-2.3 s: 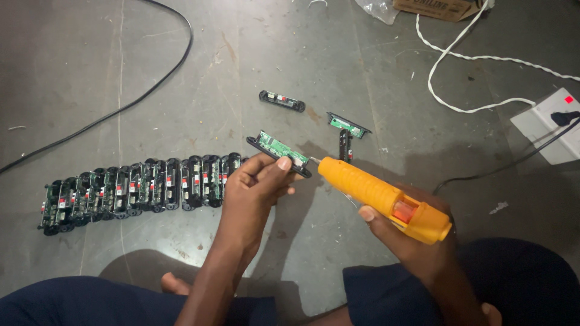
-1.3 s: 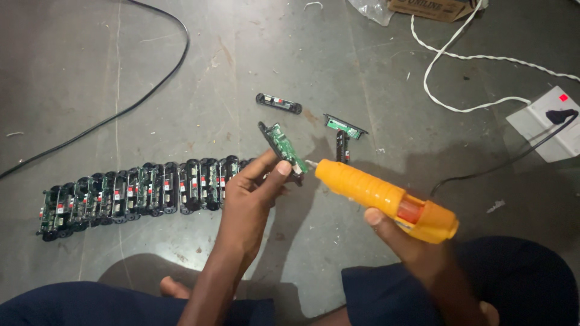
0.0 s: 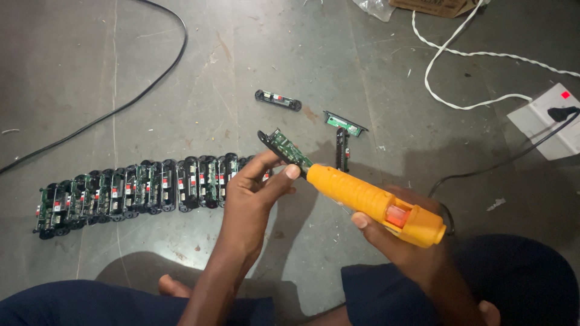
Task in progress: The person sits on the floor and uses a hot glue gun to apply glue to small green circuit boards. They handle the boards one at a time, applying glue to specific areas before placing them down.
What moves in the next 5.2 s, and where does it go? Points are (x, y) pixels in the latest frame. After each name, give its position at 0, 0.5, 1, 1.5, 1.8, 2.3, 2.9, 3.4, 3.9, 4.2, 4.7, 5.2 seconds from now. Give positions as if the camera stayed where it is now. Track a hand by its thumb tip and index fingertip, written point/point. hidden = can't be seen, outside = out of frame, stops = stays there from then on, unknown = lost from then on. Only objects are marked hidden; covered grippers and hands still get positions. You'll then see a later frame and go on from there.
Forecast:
yellow hot glue gun: (373, 204) (380, 200) (377, 200) (376, 200) (376, 199) (375, 201) (375, 198) (396, 192) (382, 200) (384, 197) (385, 196) (382, 201)
green circuit board with black faceplate: (284, 152) (282, 152) (280, 151) (279, 150) (276, 149) (275, 150) (270, 146) (285, 157) (290, 158) (290, 160) (286, 164) (304, 171)
left hand: (294, 171)/(296, 153) (290, 167)/(295, 152) (288, 165)/(292, 152) (285, 164)/(289, 150) (282, 162)/(287, 150) (281, 160)/(286, 152) (278, 159)/(283, 149) (291, 171)/(266, 127) (295, 173)/(267, 124) (294, 174)/(268, 126) (281, 167)/(265, 136) (304, 182)/(293, 139)
right hand: (357, 219)/(365, 208) (361, 216)/(368, 204) (360, 215)/(366, 202) (359, 214)/(363, 201) (359, 215)/(364, 201) (357, 215)/(364, 204) (360, 213)/(367, 204) (379, 210)/(381, 201) (367, 217)/(372, 206) (367, 216)/(374, 206) (369, 215)/(375, 203) (365, 219)/(372, 207)

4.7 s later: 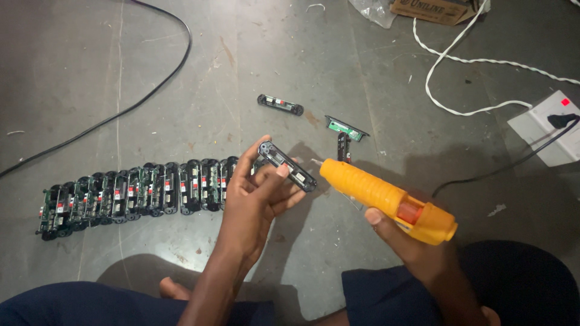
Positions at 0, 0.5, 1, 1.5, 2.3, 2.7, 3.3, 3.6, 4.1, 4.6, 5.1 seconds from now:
yellow hot glue gun: (386, 199) (383, 204) (379, 205) (378, 205) (376, 209) (376, 210) (376, 209) (375, 210) (451, 174) (386, 201) (378, 206)
green circuit board with black faceplate: (288, 167) (306, 174) (312, 177) (309, 176) (301, 171) (297, 168) (295, 168) (295, 167) (279, 158) (282, 159) (290, 163)
left hand: (284, 169)/(267, 138) (307, 184)/(295, 141) (312, 190)/(300, 140) (311, 190)/(300, 137) (305, 186)/(295, 136) (302, 182)/(290, 136) (299, 182)/(288, 141) (299, 181)/(287, 140) (278, 169)/(260, 140) (285, 171)/(264, 148) (292, 177)/(270, 155)
right hand: (371, 218)/(377, 206) (367, 222)/(373, 210) (361, 221)/(368, 208) (362, 222)/(368, 207) (361, 229)/(369, 217) (360, 228)/(370, 220) (360, 227)/(371, 221) (362, 230)/(372, 223) (443, 192)/(422, 196) (372, 220)/(383, 208) (363, 224)/(376, 220)

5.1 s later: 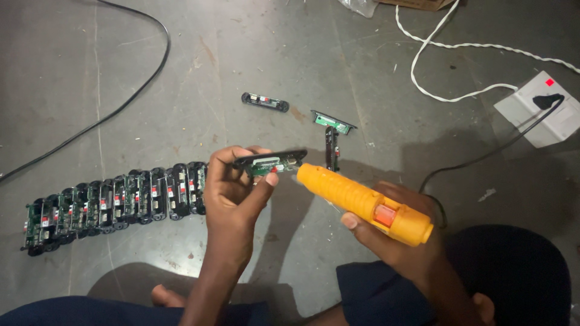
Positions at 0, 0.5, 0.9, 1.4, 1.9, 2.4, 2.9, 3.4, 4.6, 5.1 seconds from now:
yellow hot glue gun: (362, 202) (364, 201) (366, 201) (360, 202) (399, 186) (383, 184) (369, 191) stops
left hand: (274, 177)/(250, 155) (273, 178)/(250, 156) (272, 178)/(248, 156) (275, 178)/(254, 158) (264, 170)/(240, 147) (268, 175)/(257, 153) (274, 179)/(265, 155) (274, 181)/(268, 158) (269, 178)/(263, 156) (269, 178)/(264, 155)
right hand: (348, 221)/(361, 216) (347, 221)/(364, 212) (347, 218)/(366, 211) (343, 222)/(367, 214) (379, 204)/(377, 203) (371, 203)/(375, 197) (354, 207)/(364, 197) (350, 210)/(361, 198) (350, 215)/(363, 205) (350, 212)/(360, 199)

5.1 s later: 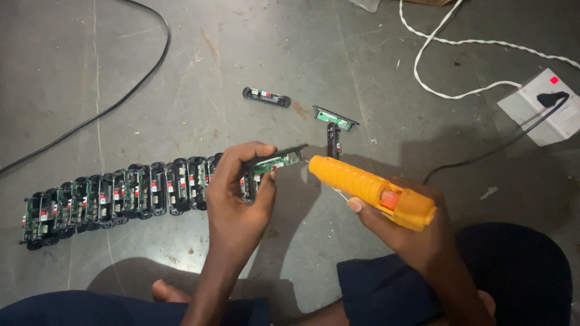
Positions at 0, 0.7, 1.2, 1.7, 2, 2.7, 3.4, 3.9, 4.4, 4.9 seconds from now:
yellow hot glue gun: (371, 190) (441, 150) (404, 156) (407, 157) (415, 154) (391, 176) (379, 191) (359, 199) stops
green circuit board with black faceplate: (275, 160) (285, 164) (322, 188) (333, 192) (338, 188) (339, 239) (246, 145) (258, 148) (263, 151) (263, 151)
left hand: (271, 173)/(267, 151) (284, 180)/(275, 155) (319, 204)/(314, 176) (318, 204)/(319, 188) (171, 161)/(155, 144) (324, 249)/(339, 242) (257, 157)/(248, 148) (273, 160)/(256, 148) (278, 164)/(262, 151) (279, 164)/(263, 151)
right hand: (353, 208)/(363, 195) (402, 167)/(405, 161) (369, 183)/(374, 180) (374, 183)/(384, 177) (376, 179)/(386, 173) (362, 205)/(372, 205) (362, 212)/(365, 196) (343, 219)/(365, 210) (339, 219)/(364, 212) (339, 215)/(366, 211)

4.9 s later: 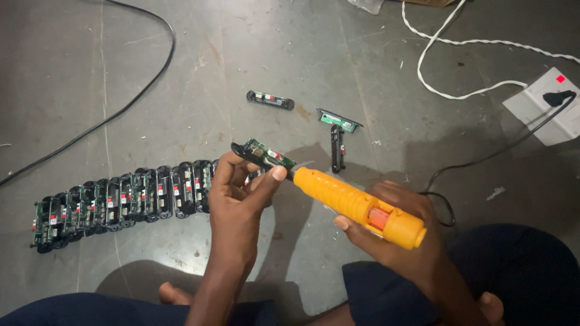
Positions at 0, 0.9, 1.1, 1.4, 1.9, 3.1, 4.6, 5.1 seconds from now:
yellow hot glue gun: (358, 206) (356, 207) (357, 205) (361, 204) (364, 202) (442, 170) (368, 206) (368, 206)
green circuit board with black faceplate: (264, 159) (263, 159) (264, 159) (264, 160) (265, 159) (259, 150) (280, 163) (279, 163)
left hand: (279, 172)/(264, 159) (279, 172)/(262, 159) (279, 173)/(262, 161) (279, 173)/(262, 161) (280, 174)/(263, 157) (258, 164)/(266, 145) (294, 179)/(283, 160) (293, 180)/(284, 161)
right hand: (340, 223)/(367, 218) (339, 225)/(365, 219) (338, 225)/(363, 218) (342, 222)/(364, 218) (344, 221)/(362, 214) (437, 183)/(405, 174) (348, 223)/(367, 215) (348, 223)/(364, 215)

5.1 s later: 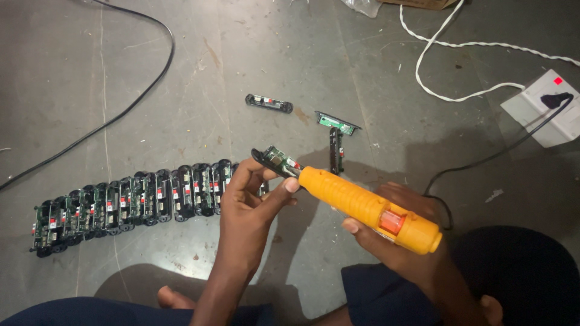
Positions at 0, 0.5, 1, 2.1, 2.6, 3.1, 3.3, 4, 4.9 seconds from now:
yellow hot glue gun: (368, 208) (368, 208) (366, 207) (361, 207) (382, 181) (412, 190) (483, 155) (390, 194) (382, 199)
green circuit board with black faceplate: (279, 166) (276, 163) (273, 164) (277, 168) (260, 160) (247, 156) (258, 158) (285, 172) (294, 179)
left hand: (293, 183)/(284, 164) (290, 181)/(281, 164) (286, 179)/(276, 164) (287, 184)/(273, 158) (272, 175)/(259, 161) (256, 166)/(250, 156) (265, 169)/(259, 153) (286, 183)/(261, 140) (296, 193)/(276, 141)
right hand: (348, 226)/(364, 217) (348, 226)/(365, 217) (347, 227)/(367, 218) (343, 225)/(366, 220) (369, 195)/(368, 189) (414, 198)/(388, 200) (502, 161)/(458, 173) (374, 213)/(369, 206) (363, 220)/(366, 203)

